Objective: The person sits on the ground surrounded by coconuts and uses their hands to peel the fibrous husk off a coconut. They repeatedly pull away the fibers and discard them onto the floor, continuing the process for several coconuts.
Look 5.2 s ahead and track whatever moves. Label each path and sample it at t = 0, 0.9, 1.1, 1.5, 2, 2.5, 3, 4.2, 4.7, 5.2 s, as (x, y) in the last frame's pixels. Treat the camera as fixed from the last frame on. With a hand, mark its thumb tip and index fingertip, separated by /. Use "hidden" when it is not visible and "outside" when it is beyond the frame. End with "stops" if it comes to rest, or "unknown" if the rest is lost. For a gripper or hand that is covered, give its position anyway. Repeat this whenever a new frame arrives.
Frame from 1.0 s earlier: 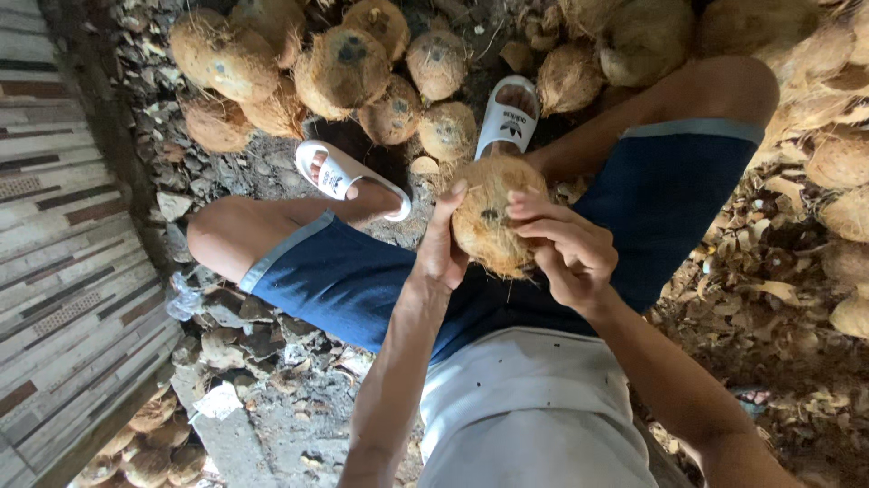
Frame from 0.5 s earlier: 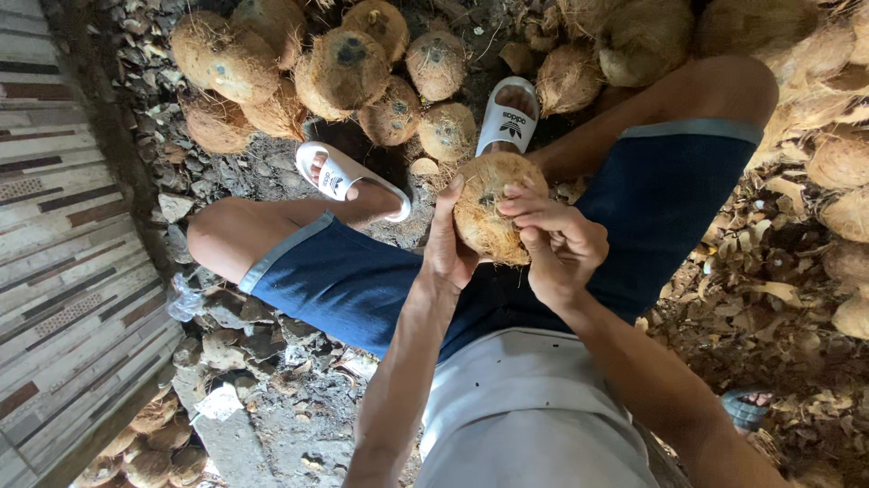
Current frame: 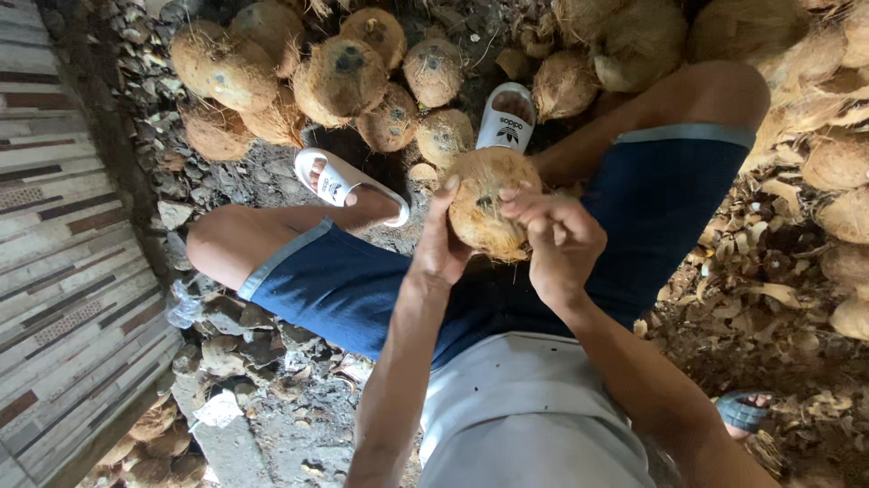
brown fibrous coconut: (493, 203) (482, 197) (474, 195) (487, 197) (484, 199) (474, 198) (477, 205) (471, 223) (474, 220) (481, 226)
tuft of coconut husk fibers: hidden (506, 225) (496, 226) (509, 218) (516, 216) (531, 219) (583, 178) (544, 173) (616, 121) (588, 160)
left hand: (461, 169)/(484, 178) (449, 173)/(459, 171) (442, 166)/(450, 160) (456, 165)/(463, 163) (443, 160)/(458, 160) (456, 170)/(449, 166) (432, 153)/(452, 150) (450, 196)/(464, 178) (429, 190)/(463, 176) (441, 203)/(464, 190)
right hand: (530, 220)/(520, 222) (548, 224)/(518, 215) (506, 284)/(490, 196) (542, 195)/(513, 207) (555, 180)/(525, 197) (497, 237)/(471, 189) (571, 160)/(537, 192) (483, 189)/(500, 149) (597, 123)/(583, 115) (557, 143)/(585, 127)

